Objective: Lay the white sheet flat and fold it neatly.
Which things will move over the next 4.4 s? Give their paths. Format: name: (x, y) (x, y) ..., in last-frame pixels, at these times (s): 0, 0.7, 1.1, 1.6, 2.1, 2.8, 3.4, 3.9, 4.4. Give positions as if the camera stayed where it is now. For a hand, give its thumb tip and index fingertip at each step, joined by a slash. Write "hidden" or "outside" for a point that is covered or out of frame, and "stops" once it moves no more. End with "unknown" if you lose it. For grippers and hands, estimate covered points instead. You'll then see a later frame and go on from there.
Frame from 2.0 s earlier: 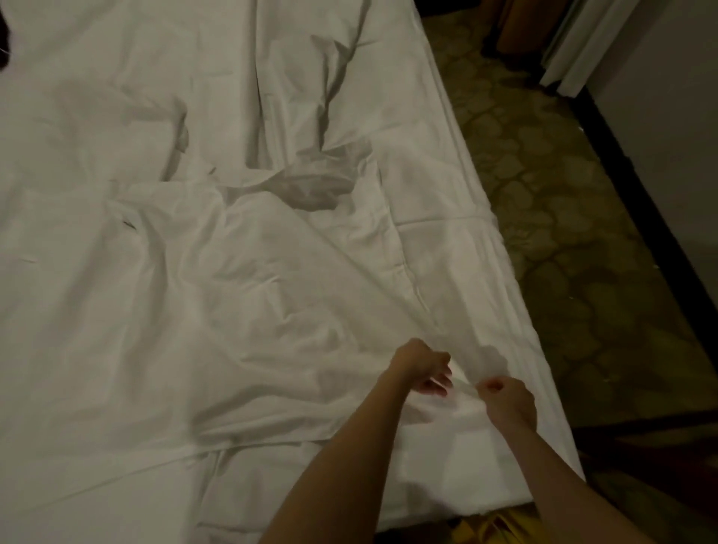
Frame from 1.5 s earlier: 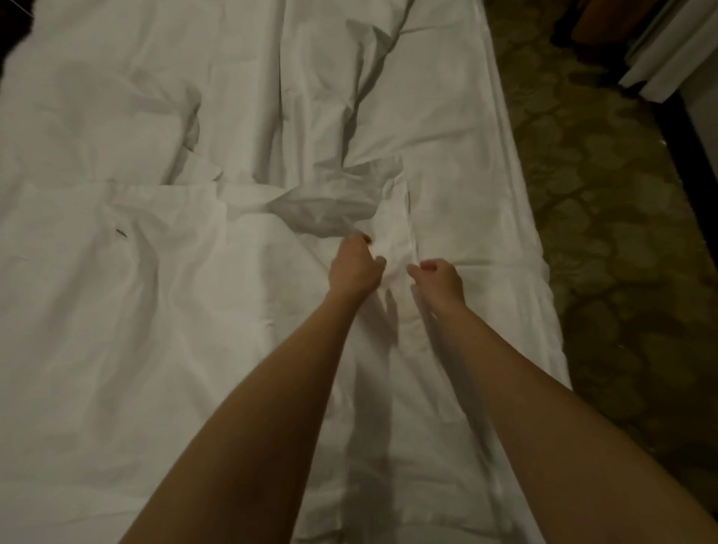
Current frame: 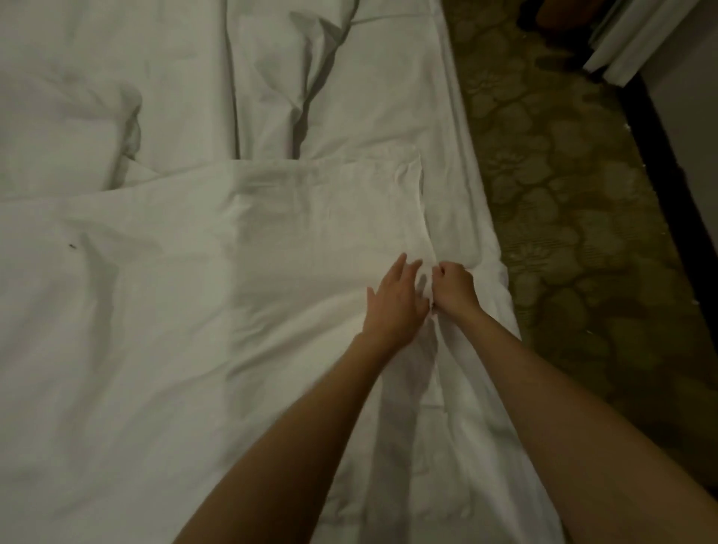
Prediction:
white pillowcase: (168, 353) (146, 375) (147, 389) (166, 390) (16, 429) outside (3, 419) (30, 401) outside
left hand: (426, 291)/(416, 259) outside/(440, 465) (449, 516)/(443, 476) (465, 532)/outside (89, 489)/(90, 542) outside outside outside outside
right hand: (437, 265)/(430, 277) (449, 442)/(458, 454) (462, 458)/(463, 486) (409, 356)/(423, 351) (166, 299)/(196, 289) outside outside (150, 482)/(170, 470) (129, 532)/outside

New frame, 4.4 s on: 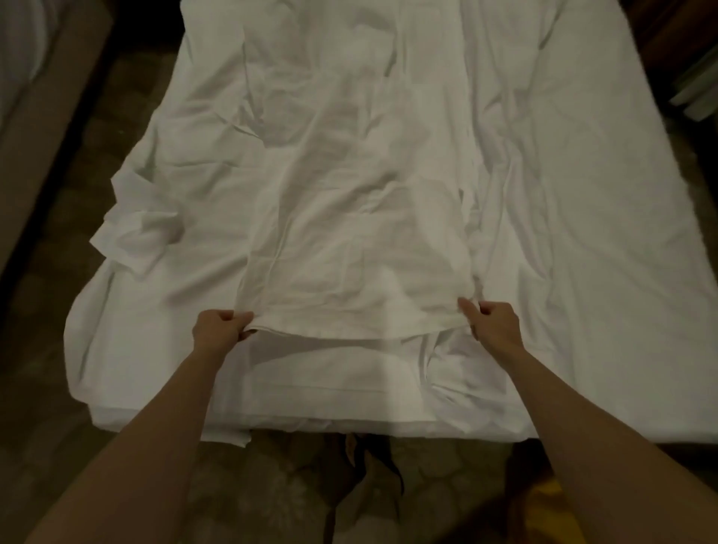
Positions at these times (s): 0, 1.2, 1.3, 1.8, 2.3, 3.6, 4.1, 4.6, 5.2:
white pillowcase: (361, 213) (355, 224) (353, 224) (364, 210) (356, 184) (358, 205) (362, 210) (358, 216) (358, 229)
left hand: (251, 314)/(247, 321) (284, 187)/(287, 203) (290, 173)/(298, 193) (326, 132)/(330, 146) (328, 116)/(326, 83) (277, 234)/(265, 230) (275, 293)/(266, 295) (245, 327)/(236, 328) (264, 347)/(246, 341)
right hand: (461, 298)/(467, 326) (313, 147)/(322, 144) (310, 131)/(318, 128) (367, 150)/(365, 144) (362, 81)/(372, 77) (280, 210)/(282, 215) (290, 246)/(292, 250) (277, 279)/(280, 280) (388, 303)/(393, 294)

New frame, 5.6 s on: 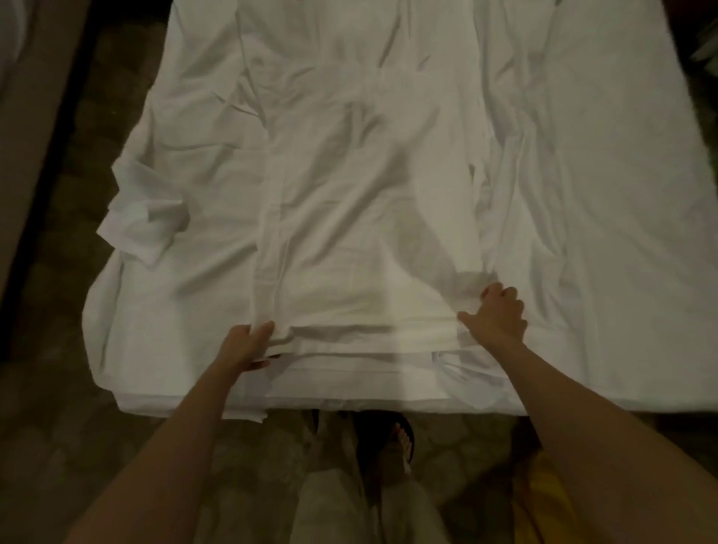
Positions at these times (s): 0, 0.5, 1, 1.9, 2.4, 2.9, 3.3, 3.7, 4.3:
white pillowcase: (376, 213) (368, 216) (368, 193) (366, 220) (371, 223) (372, 206) (364, 269) (371, 265) (437, 216)
left hand: (273, 324)/(266, 334) (268, 345)/(245, 331) (247, 197)/(251, 200) (261, 76)/(255, 85) (282, 136)/(270, 149) (280, 166)/(270, 180) (261, 228)/(251, 239) (278, 177)/(264, 184) (406, 38)/(394, 64)
right hand: (462, 313)/(490, 295) (470, 336)/(480, 340) (490, 190)/(486, 198) (460, 61)/(450, 70) (449, 114)/(448, 131) (452, 154)/(466, 168) (453, 241)/(465, 252) (442, 179)/(465, 189) (643, 157)/(634, 172)

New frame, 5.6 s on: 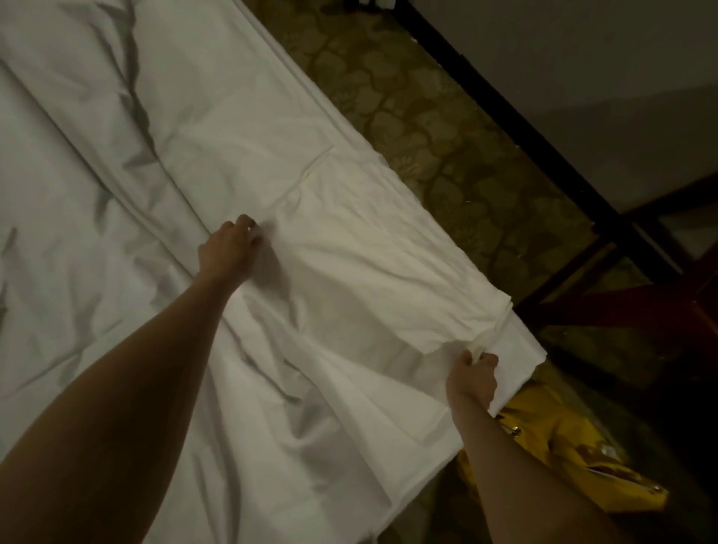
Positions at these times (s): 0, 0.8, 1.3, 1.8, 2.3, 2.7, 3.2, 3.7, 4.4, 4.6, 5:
white pillowcase: (376, 280) (413, 232) stops
left hand: (262, 234)/(251, 233) outside outside outside outside outside outside outside outside outside outside
right hand: (471, 353)/(481, 359) (133, 309)/(130, 278) outside outside outside/(2, 389) outside outside/(59, 319) outside (107, 463)/(177, 441) (56, 539)/outside (100, 527)/(92, 533)

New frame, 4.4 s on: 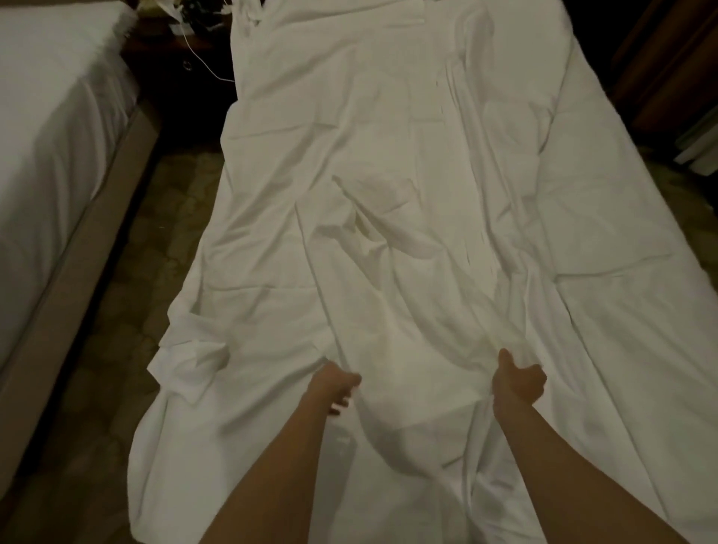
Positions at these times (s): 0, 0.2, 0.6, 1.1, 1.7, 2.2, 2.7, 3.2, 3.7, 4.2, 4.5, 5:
white pillowcase: (398, 314) (383, 308) (390, 320) (400, 315) (394, 290) (374, 299) (429, 304) (426, 319) (417, 325) (446, 290) (485, 244) (507, 236)
left hand: (358, 382)/(351, 388) (404, 318)/(386, 320) (416, 378)/(418, 367) (463, 383)/(467, 389) (368, 210)/(361, 210) (361, 247)/(348, 246) (395, 314)/(380, 316) (406, 210)/(397, 205) (404, 232)/(395, 237) (456, 173)/(454, 168) (510, 111)/(512, 114) (551, 151)/(536, 124)
right hand: (503, 350)/(528, 369) (445, 370)/(446, 385) (448, 384)/(444, 384) (462, 308)/(466, 324) (410, 215)/(416, 216) (377, 219)/(383, 221) (517, 211)/(516, 215) (434, 272)/(429, 258) (417, 280)/(416, 265) (533, 213)/(527, 222) (587, 165)/(578, 173) (584, 184)/(579, 189)

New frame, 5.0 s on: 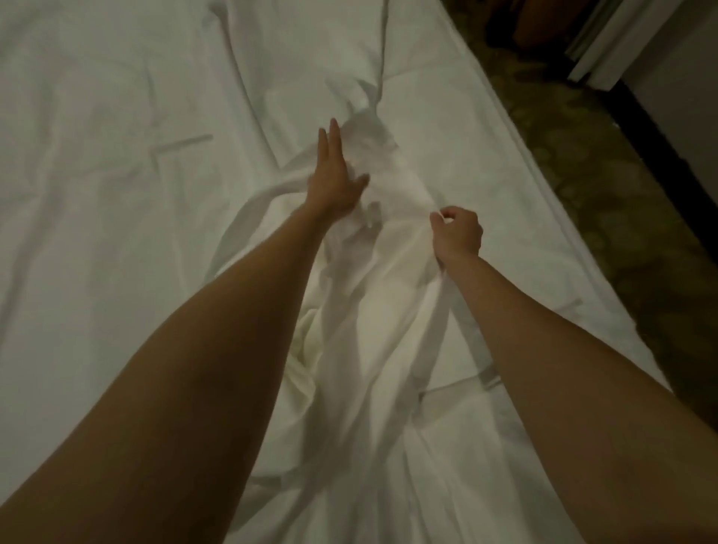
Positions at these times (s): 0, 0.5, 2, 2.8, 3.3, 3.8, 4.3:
white pillowcase: (353, 314) (348, 331) outside outside outside outside outside
left hand: (369, 176)/(334, 129) (376, 240)/(365, 204) outside outside outside outside outside
right hand: (436, 214)/(435, 218) (417, 232)/(428, 235) outside outside outside outside outside

